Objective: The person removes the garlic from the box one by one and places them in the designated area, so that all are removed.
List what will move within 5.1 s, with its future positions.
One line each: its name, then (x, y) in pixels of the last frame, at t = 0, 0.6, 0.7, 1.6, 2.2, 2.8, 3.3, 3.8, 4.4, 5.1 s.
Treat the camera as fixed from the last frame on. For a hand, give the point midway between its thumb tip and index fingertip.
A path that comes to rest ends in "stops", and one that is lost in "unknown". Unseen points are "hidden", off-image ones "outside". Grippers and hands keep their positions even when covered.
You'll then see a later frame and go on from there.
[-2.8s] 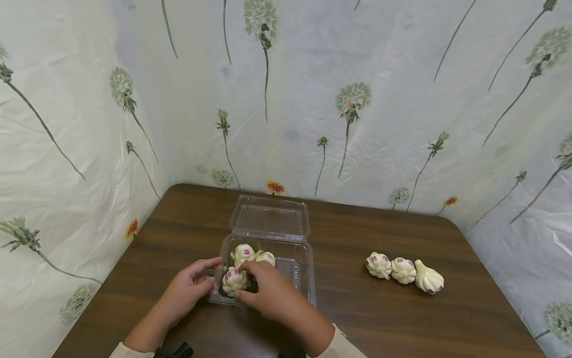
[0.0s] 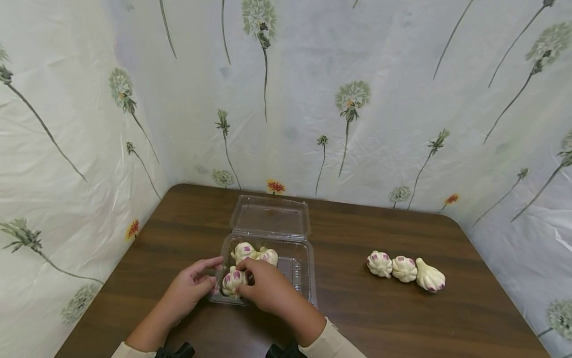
white garlic bulb with purple marks: (234, 282) (234, 280) (235, 280) (238, 273) (245, 272) (250, 272) (256, 269) (264, 265) (278, 259) (291, 260)
right hand: (248, 276) (249, 272) (249, 271) (253, 264) (260, 263) (265, 263) (272, 261) (280, 258) (292, 254) (307, 254)

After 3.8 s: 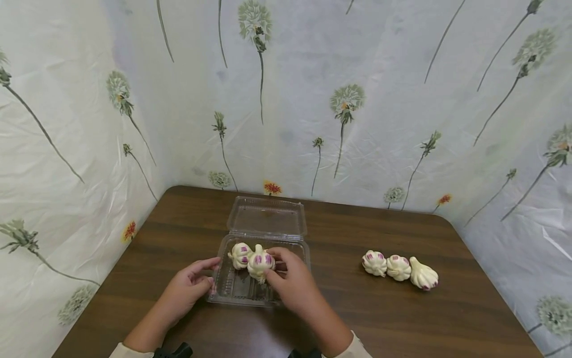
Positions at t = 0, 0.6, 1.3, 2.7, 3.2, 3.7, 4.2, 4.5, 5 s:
white garlic bulb with purple marks: (261, 265) (274, 259) (288, 260) (312, 261) (322, 264) (331, 271) (340, 278) (346, 282) (355, 283)
right hand: (276, 258) (289, 254) (303, 254) (326, 255) (336, 258) (345, 264) (354, 270) (359, 274) (368, 275)

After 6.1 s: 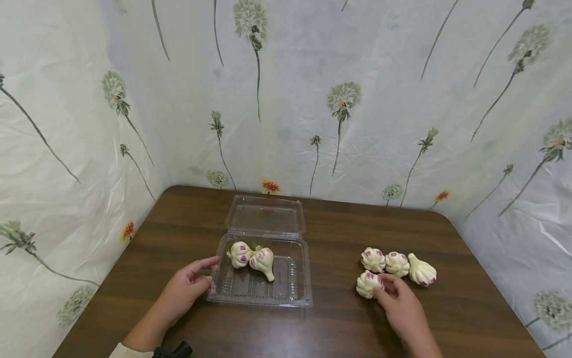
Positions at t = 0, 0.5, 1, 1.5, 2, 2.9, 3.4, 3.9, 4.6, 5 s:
right hand: (382, 275) (386, 275) (387, 273) (393, 271) (395, 270) (370, 262) (351, 262) (338, 260) (316, 258) (305, 256)

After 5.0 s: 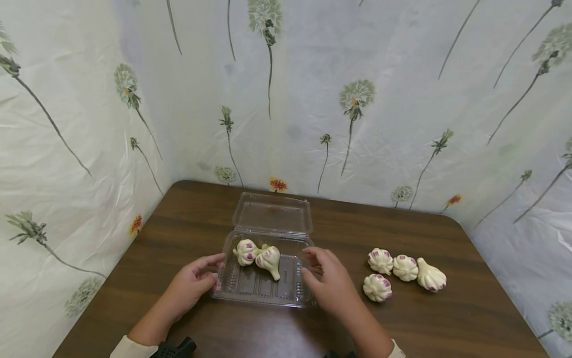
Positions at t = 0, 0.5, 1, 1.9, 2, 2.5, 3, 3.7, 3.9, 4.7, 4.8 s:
right hand: (312, 257) (303, 256) (294, 255) (285, 254) (284, 254) (278, 253) stops

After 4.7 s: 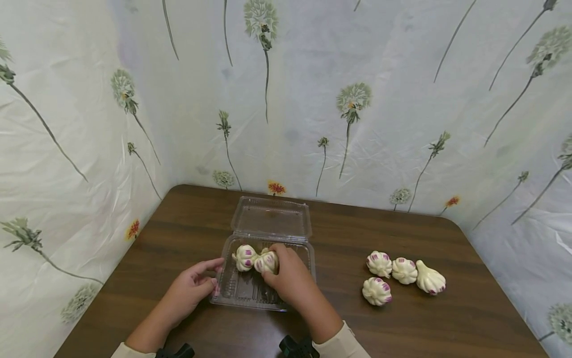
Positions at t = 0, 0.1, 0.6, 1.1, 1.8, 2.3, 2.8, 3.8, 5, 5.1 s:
white garlic bulb with purple marks: (266, 262) (266, 261) (269, 259) (270, 258) (273, 260) (278, 260) (291, 259) (307, 262) (324, 265) (325, 266)
right hand: (277, 259) (277, 258) (280, 253) (280, 252) (283, 255) (288, 258) (300, 254) (316, 259) (332, 261) (333, 261)

